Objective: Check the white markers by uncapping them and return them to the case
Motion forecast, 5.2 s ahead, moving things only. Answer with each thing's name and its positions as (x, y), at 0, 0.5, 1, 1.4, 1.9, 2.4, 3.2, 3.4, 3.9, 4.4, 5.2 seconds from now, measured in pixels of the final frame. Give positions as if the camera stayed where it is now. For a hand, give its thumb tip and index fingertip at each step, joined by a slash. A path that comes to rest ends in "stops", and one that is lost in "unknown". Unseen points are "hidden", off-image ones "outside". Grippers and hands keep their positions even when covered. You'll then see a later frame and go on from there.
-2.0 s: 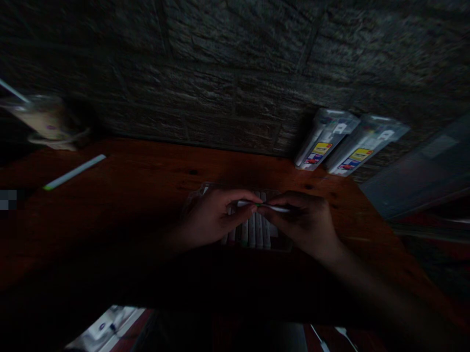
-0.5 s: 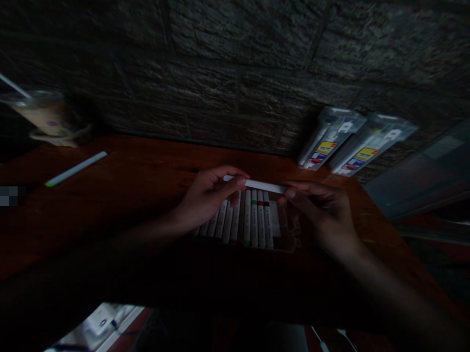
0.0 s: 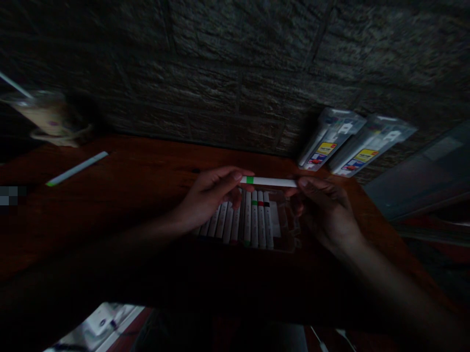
white marker with green band: (267, 181) (273, 181) (271, 184) (268, 189) (266, 203) (268, 207) (268, 192) (265, 187) (266, 182) (271, 181) (271, 191)
left hand: (245, 175)/(253, 176) (245, 179)/(261, 172) (249, 182)/(259, 177) (251, 188)/(256, 184) (259, 205)/(257, 202) (261, 211)/(263, 208) (251, 187)/(255, 187) (248, 181)/(252, 182) (241, 173)/(251, 175) (244, 178)/(261, 172) (254, 191)/(259, 187)
right hand: (297, 180)/(293, 186) (303, 171)/(296, 186) (299, 175)/(298, 185) (285, 187)/(284, 193) (268, 209)/(269, 205) (267, 213)/(268, 208) (277, 197)/(276, 192) (283, 193)/(283, 188) (296, 182)/(290, 190) (297, 176)/(298, 187) (285, 189)/(285, 187)

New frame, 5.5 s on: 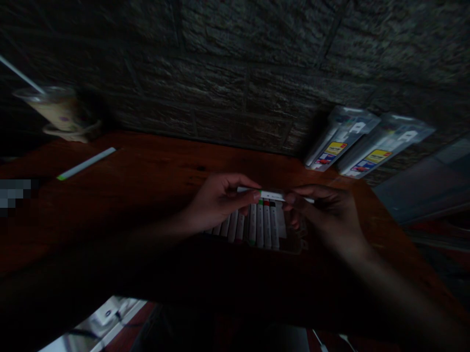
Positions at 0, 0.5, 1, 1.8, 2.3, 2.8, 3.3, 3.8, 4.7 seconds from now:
white marker with green band: (275, 196) (272, 210) (272, 203) (258, 187) (257, 184) (255, 183) (257, 190) (261, 189) (270, 203)
left hand: (263, 196)/(262, 193) (268, 211)/(270, 210) (265, 201)/(268, 202) (249, 171)/(244, 175) (247, 170)/(243, 172) (246, 170)/(241, 172) (254, 178)/(250, 176) (262, 185)/(264, 180) (268, 205)/(275, 194)
right hand: (286, 198)/(285, 199) (272, 216)/(273, 211) (277, 209)/(277, 205) (285, 206)/(273, 192) (280, 202)/(276, 195) (293, 186)/(288, 194) (275, 210)/(272, 199) (272, 213)/(269, 204) (273, 217)/(269, 208)

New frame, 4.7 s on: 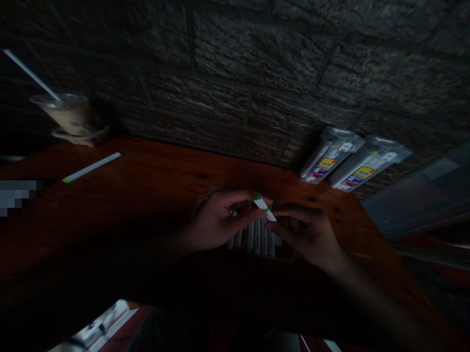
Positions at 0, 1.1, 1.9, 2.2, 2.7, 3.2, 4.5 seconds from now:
white marker with green band: (267, 212) (276, 236) (277, 238) (277, 238) (268, 202) (285, 227) (285, 234)
left hand: (266, 214)/(272, 205) (270, 234)/(285, 227) (269, 236)/(286, 231) (269, 236)/(285, 229) (255, 202)/(257, 196) (270, 225)/(270, 221) (271, 226)/(273, 221)
right hand: (269, 225)/(266, 217) (272, 224)/(265, 219) (272, 224)/(265, 217) (272, 224)/(265, 218) (279, 214)/(279, 206) (280, 235)/(285, 227) (283, 239)/(288, 231)

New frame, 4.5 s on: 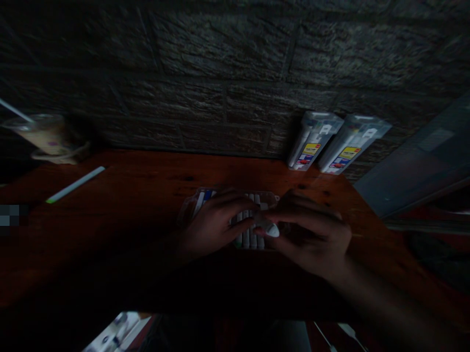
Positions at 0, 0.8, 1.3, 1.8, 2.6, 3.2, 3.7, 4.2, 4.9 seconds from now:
white marker with green band: (265, 224) (257, 218) (271, 206) (266, 214) (266, 216) (264, 223) stops
white marker with lime-green end: (76, 185) (76, 185) (76, 185) (76, 185) (76, 185) (76, 185) (67, 175) (118, 175) (248, 182)
left hand: (256, 218)/(257, 213) (246, 207)/(254, 192) (258, 233)/(267, 217) (269, 254)/(276, 250) (270, 252)/(278, 252) (250, 216)/(252, 213) (129, 160)/(106, 171) (147, 158)/(146, 159) (240, 178)/(239, 175)
right hand: (263, 229)/(263, 220) (254, 219)/(256, 214) (269, 197)/(269, 174) (264, 203)/(260, 195) (265, 207)/(261, 199) (267, 198)/(265, 194) (274, 190)/(270, 190) (275, 191)/(269, 192) (266, 193)/(260, 188)

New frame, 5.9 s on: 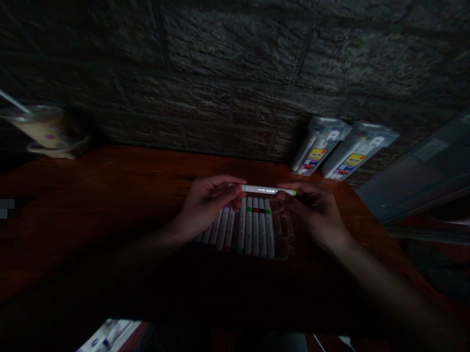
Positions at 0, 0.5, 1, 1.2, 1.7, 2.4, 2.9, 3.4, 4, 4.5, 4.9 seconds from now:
white marker with lime-green end: (263, 190) (265, 195) (266, 194) (266, 194) (272, 194) (272, 198) (272, 193) stops
left hand: (245, 187)/(248, 185) (248, 192)/(247, 200) (250, 201)/(251, 193) (250, 203)/(252, 193) (251, 208)/(262, 187) (246, 195)/(259, 194) (252, 205)/(262, 188) (246, 189)/(256, 190) (253, 202)/(261, 184) (248, 190)/(259, 188) (253, 202)/(259, 189)
right hand: (276, 196)/(276, 188) (275, 198)/(275, 192) (277, 196)/(276, 191) (279, 195)/(277, 190) (287, 192)/(286, 187) (288, 194)/(287, 188) (287, 192)/(286, 188) stops

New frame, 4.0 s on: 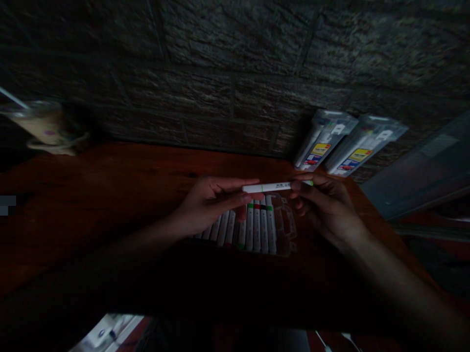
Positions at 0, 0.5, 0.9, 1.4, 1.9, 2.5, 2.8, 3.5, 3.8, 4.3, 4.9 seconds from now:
white marker with lime-green end: (278, 186) (277, 188) (277, 188) (274, 191) (270, 194) (270, 195) (268, 197) (269, 209) (268, 210) (270, 213) (268, 216)
left hand: (255, 198)/(263, 180) (250, 186)/(261, 183) (255, 198)/(261, 185) (251, 193)/(255, 189) (250, 195)/(252, 192) (250, 195)/(254, 192) (252, 199)/(252, 195) (260, 214)/(261, 208) (262, 216)/(260, 214) (261, 219)/(265, 212) (264, 217)/(262, 222)
right hand: (292, 185)/(293, 182) (292, 186)/(292, 183) (290, 186)/(291, 184) (285, 191)/(285, 189) (282, 197)/(282, 193) (280, 199)/(279, 195) (280, 200)/(279, 198) (267, 212)/(268, 211) (265, 217)/(266, 214) (267, 218)/(266, 214) (264, 227)/(264, 219)

